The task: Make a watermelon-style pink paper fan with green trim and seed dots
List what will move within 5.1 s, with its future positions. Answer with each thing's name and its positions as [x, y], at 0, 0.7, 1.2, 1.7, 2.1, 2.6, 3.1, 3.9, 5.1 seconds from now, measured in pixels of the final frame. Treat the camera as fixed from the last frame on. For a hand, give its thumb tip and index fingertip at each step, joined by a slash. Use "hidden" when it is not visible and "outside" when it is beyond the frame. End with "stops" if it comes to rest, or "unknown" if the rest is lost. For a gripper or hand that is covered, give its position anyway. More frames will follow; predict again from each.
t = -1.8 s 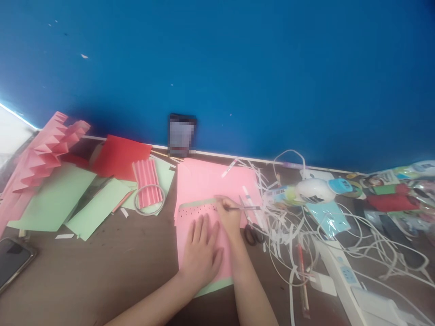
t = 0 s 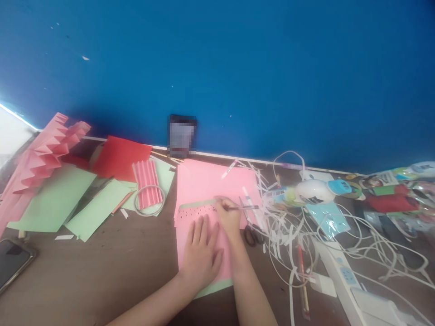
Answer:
pink paper sheet with green trim and seed dots: [205, 246] [205, 247] [205, 248] [205, 248] [204, 247] [203, 248] [205, 248] [199, 218] [216, 227]
black pen: [237, 208] [241, 208] [241, 208] [241, 208] [240, 208] [244, 212] [242, 213] [217, 218] [210, 186]
right hand: [221, 198]/[223, 210] [224, 195]/[228, 209] [224, 195]/[228, 208] [224, 195]/[228, 209] [224, 195]/[227, 209] [253, 201]/[231, 200] [249, 198]/[231, 195] [212, 210]/[214, 200] [202, 170]/[196, 181]

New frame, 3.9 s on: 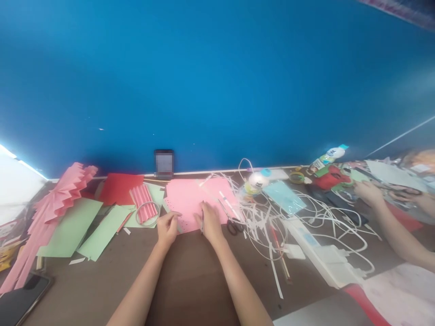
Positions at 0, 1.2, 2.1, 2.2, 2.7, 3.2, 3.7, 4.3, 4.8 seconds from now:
pink paper sheet with green trim and seed dots: [188, 220] [203, 225] [201, 227] stops
black pen: [203, 218] [192, 193] [193, 200] stops
left hand: [176, 215]/[182, 217] [193, 221]/[193, 210] stops
right hand: [198, 212]/[198, 204] [184, 182]/[181, 192] [183, 196]/[189, 203] stops

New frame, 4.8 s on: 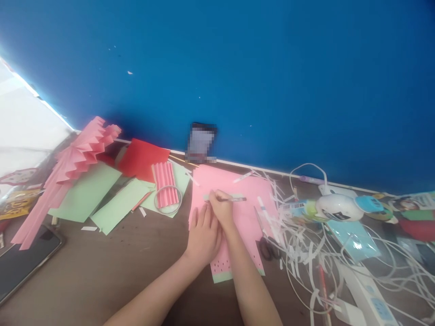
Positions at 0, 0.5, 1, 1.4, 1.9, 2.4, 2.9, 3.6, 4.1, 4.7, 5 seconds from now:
black pen: [227, 199] [228, 200] [238, 200] [232, 199] [231, 199] [231, 200] [232, 199] [232, 200] [232, 199] [231, 200] [237, 201]
right hand: [213, 190]/[220, 201] [213, 191]/[221, 202] [222, 189]/[228, 202] [217, 191]/[224, 202] [217, 191]/[225, 202] [217, 190]/[223, 202] [217, 190]/[222, 202] [217, 190]/[223, 202] [217, 190]/[223, 202] [217, 190]/[225, 202] [224, 189]/[229, 201]

